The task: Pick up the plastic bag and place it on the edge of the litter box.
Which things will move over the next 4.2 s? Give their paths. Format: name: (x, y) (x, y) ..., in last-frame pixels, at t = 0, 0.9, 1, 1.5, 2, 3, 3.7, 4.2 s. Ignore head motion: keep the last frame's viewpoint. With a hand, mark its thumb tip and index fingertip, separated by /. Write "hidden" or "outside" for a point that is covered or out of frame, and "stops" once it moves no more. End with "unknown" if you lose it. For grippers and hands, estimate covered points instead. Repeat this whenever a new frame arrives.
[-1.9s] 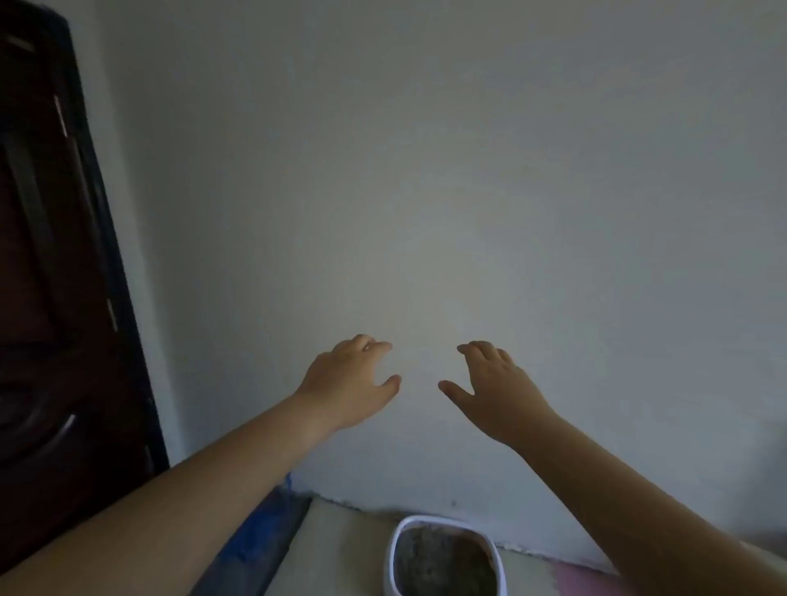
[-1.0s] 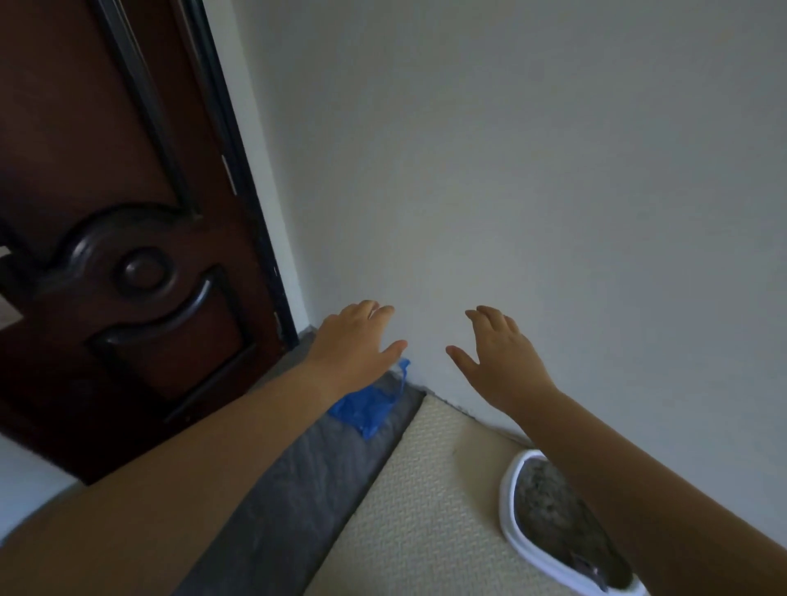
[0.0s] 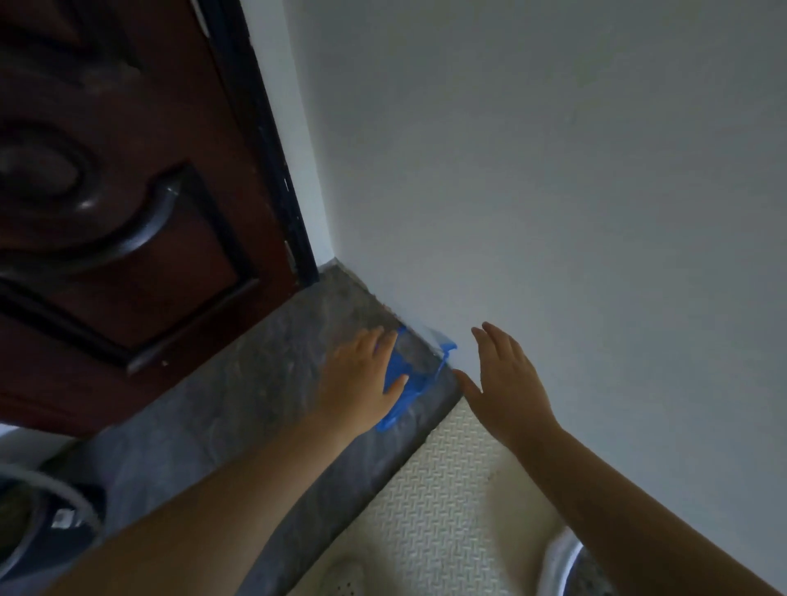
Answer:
blue plastic bag: (406, 379) (406, 379) (406, 379) (382, 387) (412, 427) (474, 490) (483, 508) (497, 508)
left hand: (406, 371)/(390, 331) (393, 418)/(387, 399) (390, 416)/(386, 402) (381, 419)/(380, 420) (412, 421)/(424, 408) (488, 480)/(487, 481) (500, 497)/(500, 496) (499, 503)/(497, 499)
right hand: (457, 367)/(478, 326) (407, 427)/(416, 407) (410, 428)/(419, 409) (411, 409)/(415, 391) (439, 436)/(440, 432) (476, 554)/(478, 548) (497, 523)/(491, 497) (501, 522)/(501, 493)

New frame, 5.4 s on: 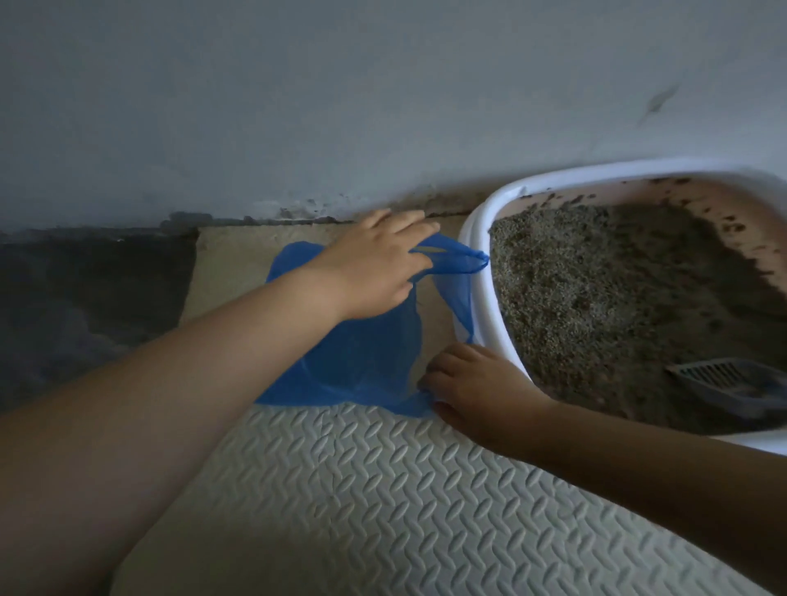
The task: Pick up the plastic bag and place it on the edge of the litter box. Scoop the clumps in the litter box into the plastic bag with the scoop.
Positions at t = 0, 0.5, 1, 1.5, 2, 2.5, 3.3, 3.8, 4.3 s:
blue plastic bag: (363, 338) (354, 345) (366, 348) (367, 306) stops
gray slotted litter scoop: (744, 387) (744, 387) (744, 387) (744, 387) (744, 387) (748, 388) (661, 382) (568, 300) (595, 274)
left hand: (411, 275)/(433, 254) (441, 247)/(452, 223) (449, 240)/(469, 207) (501, 302)/(513, 255) (539, 338)/(531, 292) (528, 305)/(505, 241) (519, 308)/(501, 244) (521, 306)/(487, 243) (522, 306)/(490, 241)
right hand: (437, 407)/(435, 398) (456, 476)/(442, 462) (479, 473)/(453, 438) (552, 421)/(540, 374) (614, 480)/(605, 422) (773, 396)/outside (721, 391)/(739, 396) (601, 304)/(617, 319) (620, 304)/(631, 303)

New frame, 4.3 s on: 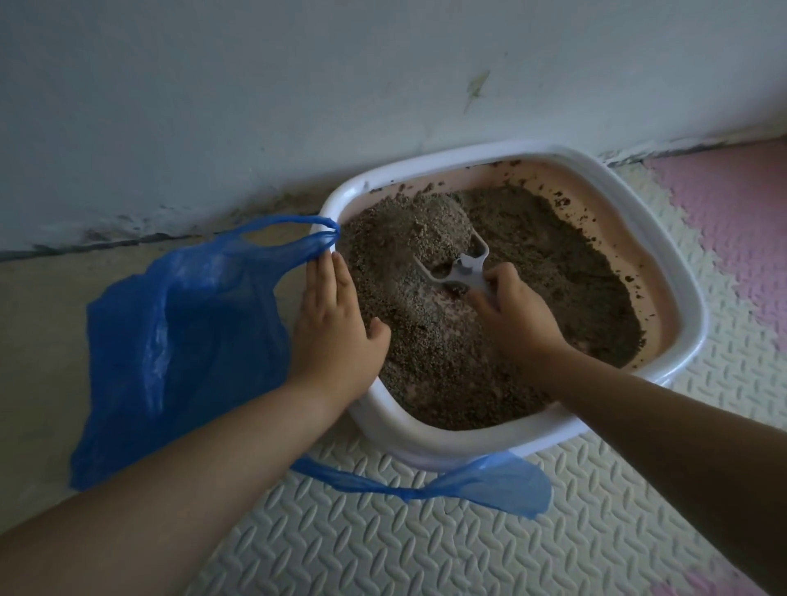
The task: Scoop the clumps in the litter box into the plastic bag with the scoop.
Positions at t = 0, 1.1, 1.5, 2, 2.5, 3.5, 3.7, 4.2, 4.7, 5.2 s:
gray slotted litter scoop: (457, 261) (484, 254) (485, 255) (479, 267) (480, 279) (403, 258) (431, 257) (473, 247) (482, 254) (460, 258)
bunch of litter clumps: (440, 234) (474, 247) (474, 255) (470, 264) (470, 276) (381, 237) (412, 238) (459, 232) (465, 250) (449, 252)
right hand: (472, 291)/(483, 289) (504, 297)/(514, 292) (506, 302)/(515, 298) (509, 311)/(517, 302) (513, 319)/(519, 311) (424, 279)/(433, 280) (449, 289)/(457, 290) (499, 294)/(510, 287) (502, 303)/(513, 296) (492, 308)/(501, 302)

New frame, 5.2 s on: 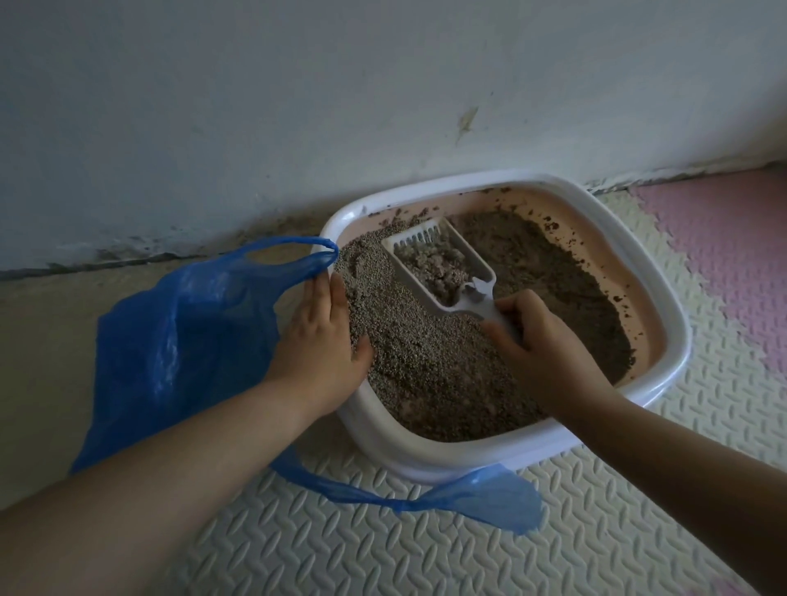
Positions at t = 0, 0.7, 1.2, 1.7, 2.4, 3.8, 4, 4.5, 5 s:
blue plastic bag: (191, 350) (191, 350) (191, 350) (191, 350) (191, 350) (184, 398) stops
gray slotted litter scoop: (455, 276) (458, 277) (469, 282) (457, 289) (446, 304) (225, 370) (203, 345) (195, 357) (225, 354)
bunch of litter clumps: (441, 269) (444, 267) (454, 273) (442, 279) (433, 297) (229, 366) (210, 395) stops
left hand: (369, 326)/(333, 265) (371, 326)/(333, 265) (370, 326)/(332, 266) (369, 327)/(333, 266) (369, 326)/(333, 266) (144, 330)/(128, 340) (132, 332)/(115, 343) (120, 330)/(103, 344) (123, 328)/(107, 339)
right hand: (482, 322)/(491, 317) (480, 321)/(492, 314) (487, 325)/(496, 319) (482, 332)/(494, 325) (479, 342)/(486, 337) (282, 382)/(258, 360) (298, 372)/(257, 349) (299, 380)/(253, 356) (297, 364)/(267, 347)

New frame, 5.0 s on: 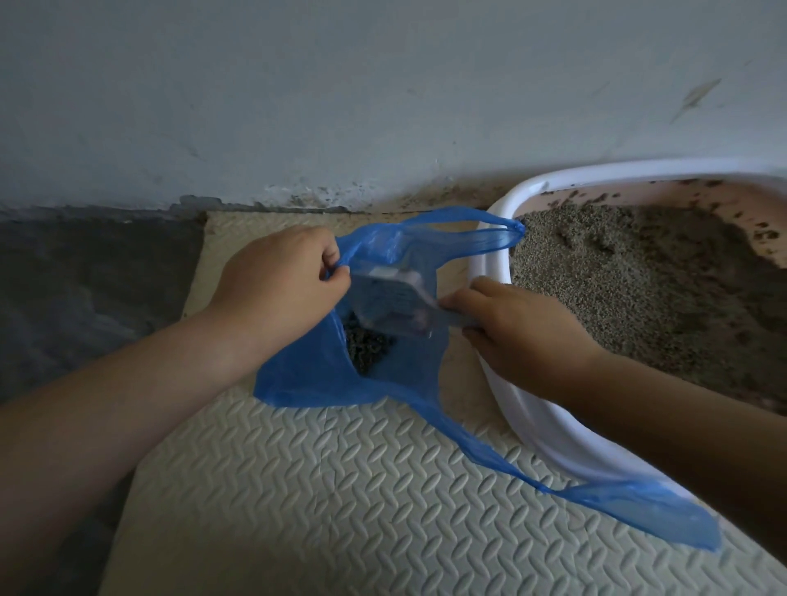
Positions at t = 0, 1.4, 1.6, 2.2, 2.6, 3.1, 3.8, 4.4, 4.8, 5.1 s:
blue plastic bag: (363, 334) (367, 305) stops
gray slotted litter scoop: (406, 304) (625, 263) (601, 251) (679, 256) (658, 286) (559, 292) (623, 250) (665, 265) (674, 269) (660, 284)
bunch of litter clumps: hidden hidden hidden (671, 237) (641, 281) (628, 256) (612, 224) (650, 259) (658, 264) (646, 277)
left hand: (342, 262)/(331, 269) (544, 289)/(530, 223) (541, 288)/(530, 221) (543, 286)/(526, 220) (530, 283)/(507, 222) stops
right hand: (469, 327)/(443, 305) (650, 275)/(647, 284) (620, 273)/(620, 268) (690, 308)/(691, 296) (692, 342)/(687, 322) (579, 302)/(581, 316) (638, 298)/(641, 280) (688, 329)/(691, 306) (689, 332)/(690, 312) (687, 336)/(684, 318)

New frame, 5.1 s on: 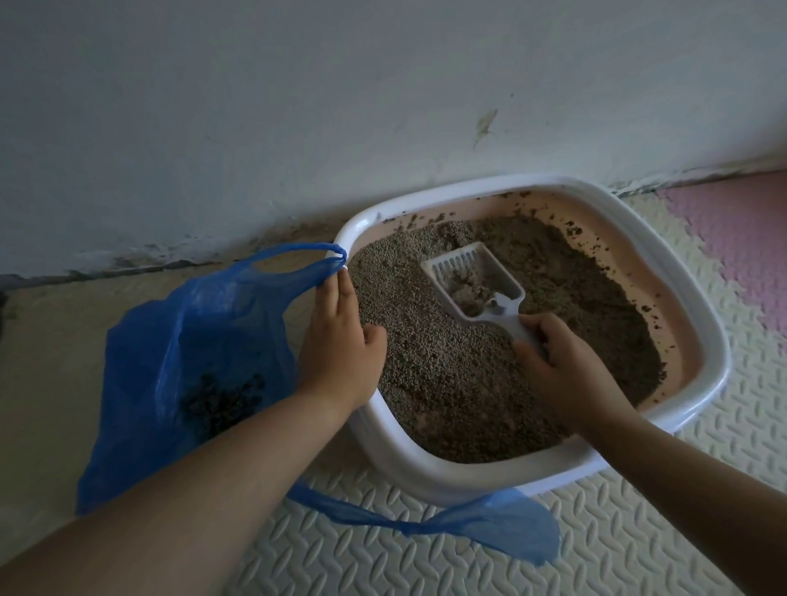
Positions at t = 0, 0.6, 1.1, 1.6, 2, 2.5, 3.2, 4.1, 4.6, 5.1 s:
blue plastic bag: (199, 375) (199, 375) (199, 375) (199, 375) (199, 375) (199, 375) (199, 375) (206, 410) (197, 402) (198, 404)
gray slotted litter scoop: (484, 296) (475, 270) (473, 259) (506, 276) (499, 305) (498, 312) (491, 316) (256, 380) (197, 360) (214, 367)
bunch of litter clumps: (472, 291) (465, 262) (461, 242) (492, 263) (486, 299) (485, 302) (477, 310) (230, 386) (166, 422) (166, 422)
left hand: (369, 317)/(340, 261) (370, 317)/(341, 261) (369, 315)/(342, 259) (370, 317)/(341, 262) (369, 317)/(340, 261) (369, 317)/(340, 262) (372, 317)/(340, 262) (148, 399)/(156, 338) (118, 400)/(122, 329) (127, 395)/(133, 324)
right hand: (512, 341)/(509, 323) (496, 276)/(507, 298) (490, 293)/(494, 284) (527, 332)/(529, 313) (533, 363)/(533, 338) (531, 374)/(526, 349) (526, 377)/(519, 352) (315, 386)/(294, 364) (307, 392)/(244, 358) (297, 383)/(253, 361)

